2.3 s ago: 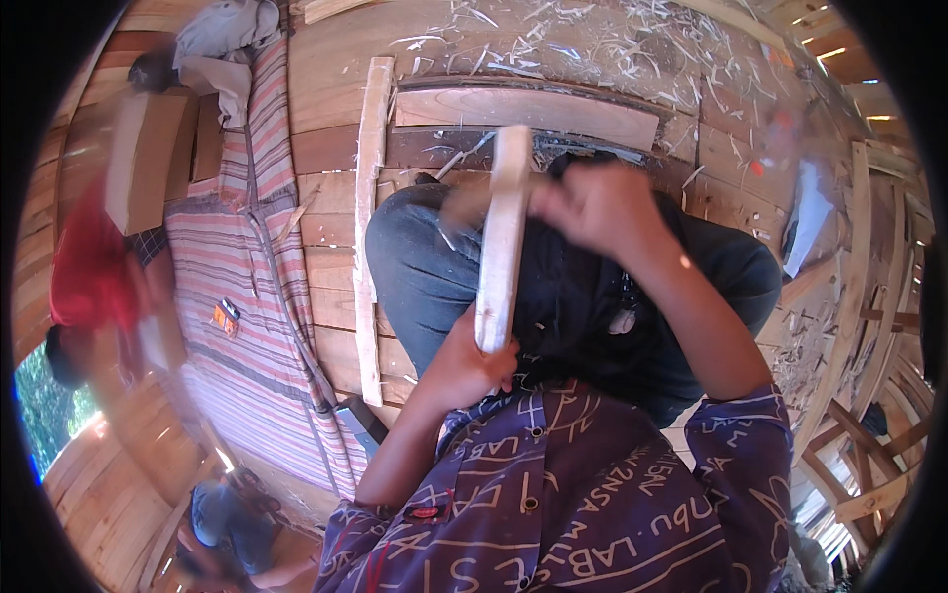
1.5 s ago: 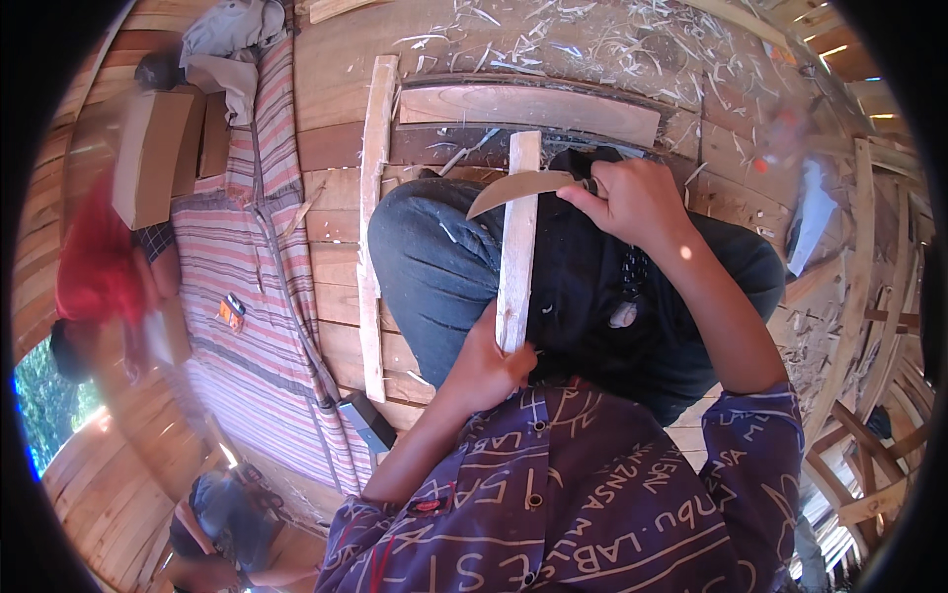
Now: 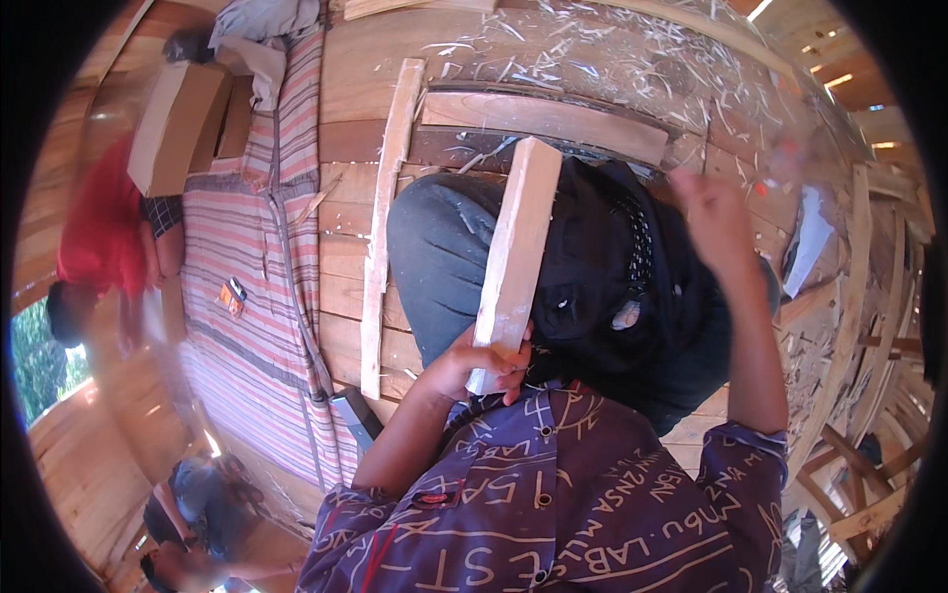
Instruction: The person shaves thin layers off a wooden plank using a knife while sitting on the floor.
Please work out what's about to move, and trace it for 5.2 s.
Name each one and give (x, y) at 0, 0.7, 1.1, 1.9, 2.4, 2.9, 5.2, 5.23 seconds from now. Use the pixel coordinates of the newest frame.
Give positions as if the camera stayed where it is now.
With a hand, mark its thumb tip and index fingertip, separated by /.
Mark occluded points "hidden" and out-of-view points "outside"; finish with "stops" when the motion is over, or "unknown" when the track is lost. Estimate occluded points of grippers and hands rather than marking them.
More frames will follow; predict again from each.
short pale wooden plank: (515, 264) (512, 270) (543, 264) (489, 228) (496, 225) (506, 220) (520, 231) (520, 230)
curved-blade knife: hidden hidden (564, 125) (613, 157) (504, 220) (544, 193) (538, 203) (538, 199)
left hand: (499, 373)/(528, 331) (506, 384)/(528, 340) (516, 389)/(536, 348) (470, 329)/(445, 299) (467, 309)/(435, 284) (468, 306)/(439, 280) (462, 317)/(435, 284) (464, 316)/(436, 282)
right hand: (671, 173)/(685, 210) (674, 136)/(692, 171) (582, 137)/(620, 168) (607, 219)/(620, 218) (537, 262)/(550, 264) (551, 255)/(568, 251) (571, 247)/(588, 263) (577, 232)/(593, 254)

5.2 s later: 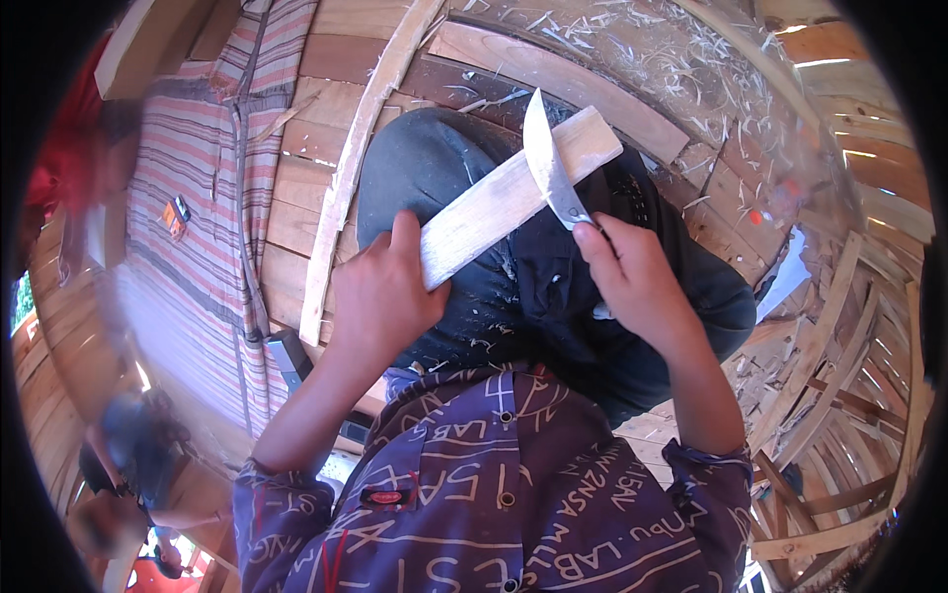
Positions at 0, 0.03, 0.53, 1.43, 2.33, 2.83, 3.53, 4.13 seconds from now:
short pale wooden plank: (517, 194) (518, 193) (521, 198) (530, 190) (488, 175) (498, 196) (509, 199) (506, 193)
curved-blade knife: (550, 170) (551, 166) (558, 171) (515, 207) (598, 152) (555, 146) (551, 145) (572, 138)
right hand: (578, 228)/(587, 249) (588, 214)/(595, 241) (590, 220)/(592, 250) (569, 245)/(577, 275) (604, 212)/(602, 248) (574, 203)/(580, 227) (559, 217)/(576, 243) (559, 215)/(567, 241)

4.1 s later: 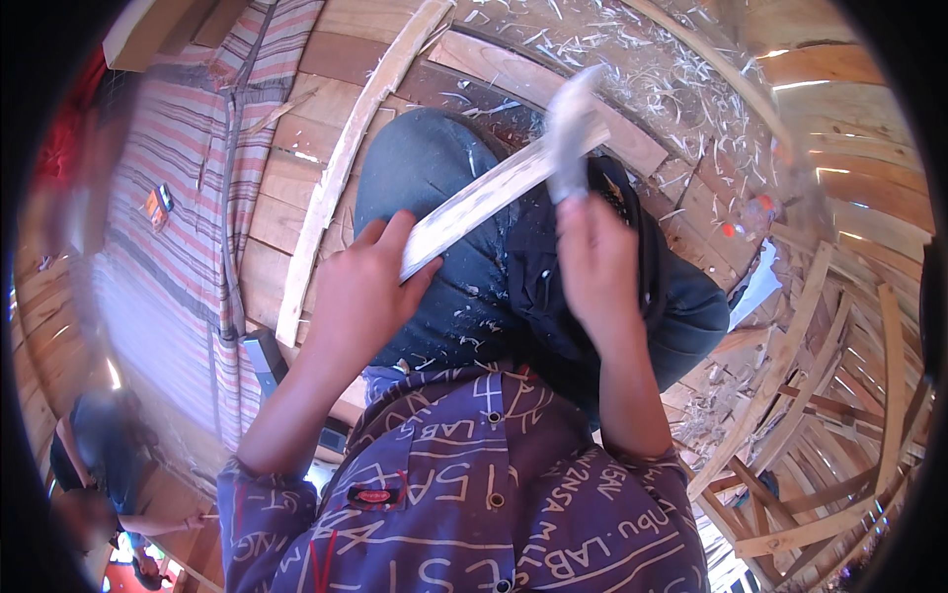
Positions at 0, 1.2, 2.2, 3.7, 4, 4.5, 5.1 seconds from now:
short pale wooden plank: (501, 193) (586, 66) (587, 64) (601, 145) (565, 124) (558, 210) (564, 223)
curved-blade knife: (567, 144) (699, 221) hidden (619, 186) (586, 171) (735, 130) (738, 144)
left hand: (431, 264)/(404, 235) (609, 97)/(593, 102) (647, 169)/(622, 110) (563, 253)/(567, 198) (539, 245)/(532, 186) (512, 312)/(501, 256) (506, 314)/(517, 262)
right hand: (551, 214)/(556, 241) (685, 238)/(673, 252) (707, 216)/(695, 229) (636, 205)/(665, 204) (614, 202)/(646, 206) (733, 166)/(729, 181) (732, 169)/(725, 180)

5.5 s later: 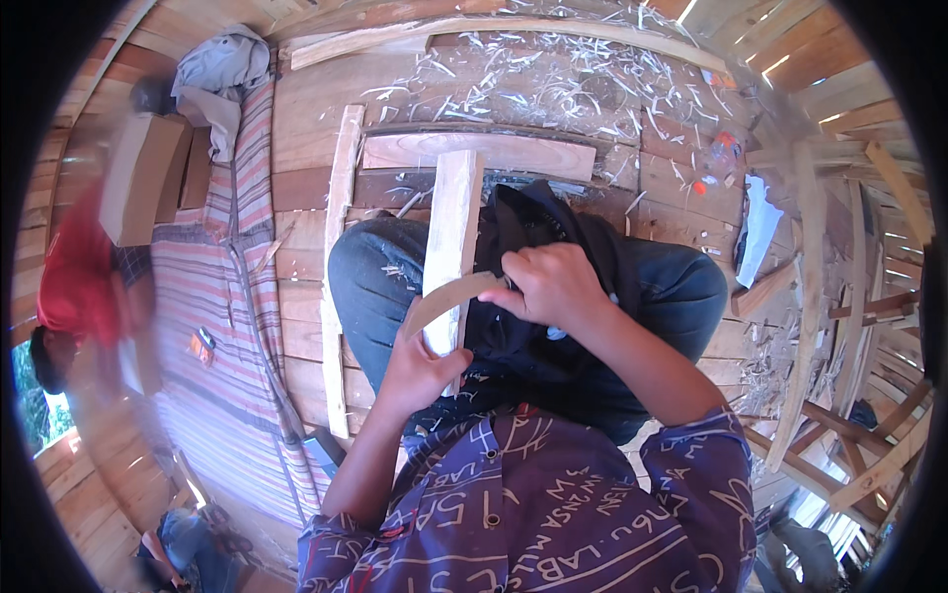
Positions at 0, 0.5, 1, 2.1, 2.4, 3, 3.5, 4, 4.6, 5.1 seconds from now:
short pale wooden plank: (450, 259) (448, 246) (455, 242) (505, 271) (469, 254) (464, 248) (456, 208) (524, 234) (572, 258) (551, 238)
curved-blade knife: (462, 291) (503, 225) (483, 277) (541, 220) (558, 204) (547, 209) (515, 202) (529, 270) (540, 269) (547, 269)
left hand: (467, 352)/(457, 304) (470, 336)/(455, 294) (477, 337)/(462, 290) (481, 354)/(470, 327) (481, 359)/(470, 313) (483, 361)/(469, 313) (482, 335)/(462, 285) (512, 347)/(501, 281) (544, 377)/(541, 318) (535, 343)/(528, 299)
right hand: (483, 297)/(527, 278) (518, 231)/(562, 216) (507, 289)/(542, 276) (556, 175)/(580, 193) (593, 227)/(617, 240) (578, 218)/(600, 231) (556, 183)/(580, 185) (554, 283)/(586, 289) (667, 177)/(667, 194) (563, 282)/(594, 280)

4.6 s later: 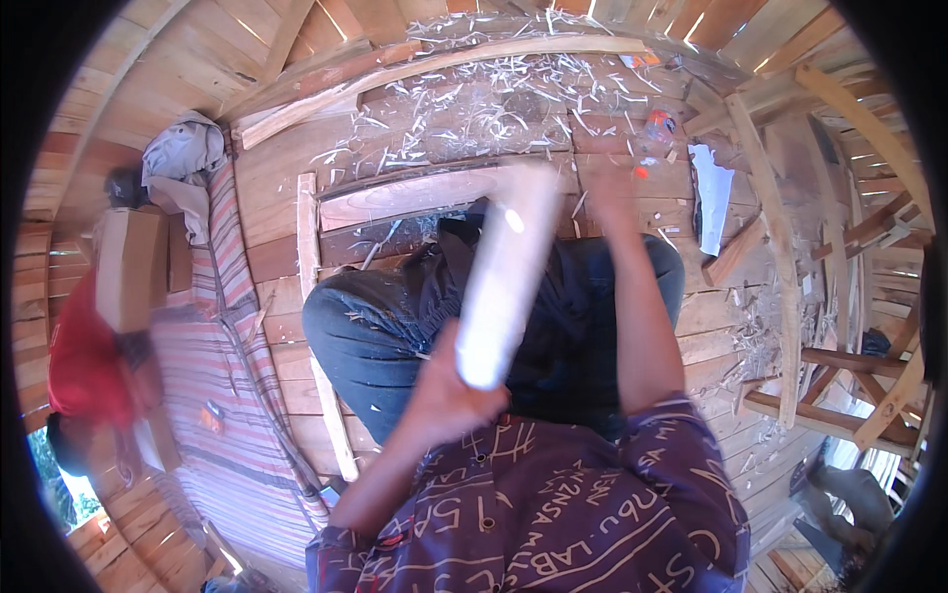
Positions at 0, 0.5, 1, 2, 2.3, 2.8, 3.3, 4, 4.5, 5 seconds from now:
short pale wooden plank: (507, 276) (485, 262) (538, 310) (448, 242) (512, 316) (481, 281) (444, 274) (483, 266) (469, 269) (484, 282)
curved-blade knife: (483, 293) (491, 291) (492, 267) (493, 219) (673, 120) (488, 297) (507, 244) (530, 181) (527, 271) (519, 198)
left hand: (506, 389)/(492, 337) (492, 361)/(478, 322) (500, 404)/(488, 362) (466, 344)/(431, 309) (501, 398)/(482, 356) (483, 386)/(480, 338) (469, 375)/(454, 328) (497, 379)/(484, 330) (479, 378)/(469, 320) (499, 383)/(486, 330)
right hand: (590, 173)/(598, 188) (506, 300)/(539, 289) (665, 140)/(658, 155) (501, 233)/(537, 215) (659, 140)/(649, 169) (508, 295)/(540, 288) (596, 229)/(613, 243) (554, 182)/(586, 192) (554, 283)/(576, 292) (539, 229)/(569, 221)

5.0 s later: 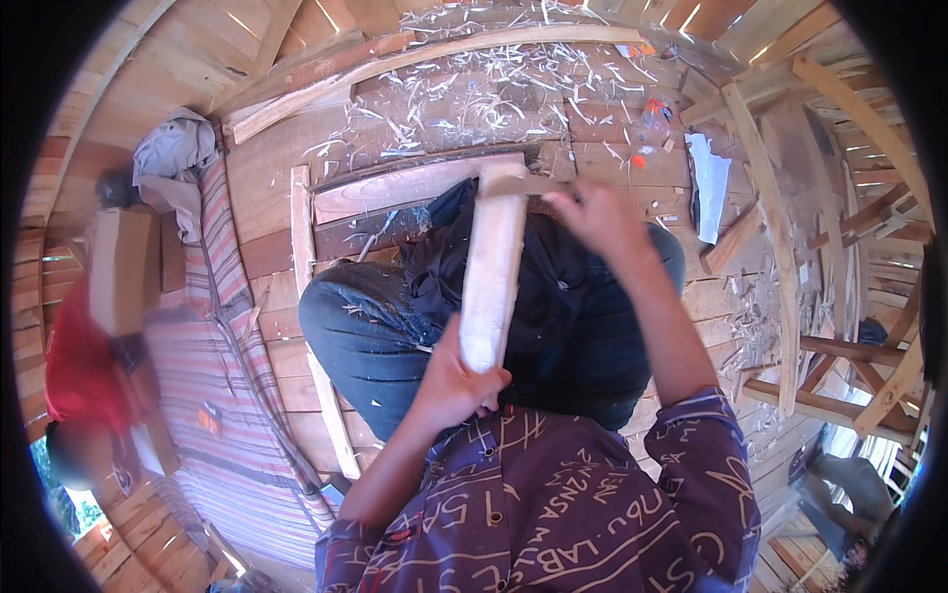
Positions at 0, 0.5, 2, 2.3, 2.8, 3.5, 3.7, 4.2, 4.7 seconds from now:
short pale wooden plank: (492, 270) (515, 270) (503, 249) (516, 258) (557, 315) (592, 325) (460, 250) (502, 251) (508, 257)
curved-blade knife: (527, 185) (526, 278) (498, 273) (527, 277) (592, 215) (657, 153) (627, 181) (505, 291) (539, 219)
left hand: (508, 374)/(494, 319) (519, 381)/(512, 314) (512, 347)/(500, 298) (508, 351)/(492, 304) (525, 397)/(511, 354) (535, 404)/(523, 356) (496, 346)/(475, 305) (512, 351)/(491, 295) (509, 348)/(484, 316)
right hand: (548, 217)/(577, 210) (562, 277)/(593, 284) (503, 303)/(518, 319) (547, 284)/(589, 268) (740, 151)/(727, 173) (658, 169)/(671, 197) (660, 219)/(659, 244) (523, 305)/(568, 300) (549, 228)/(590, 220)

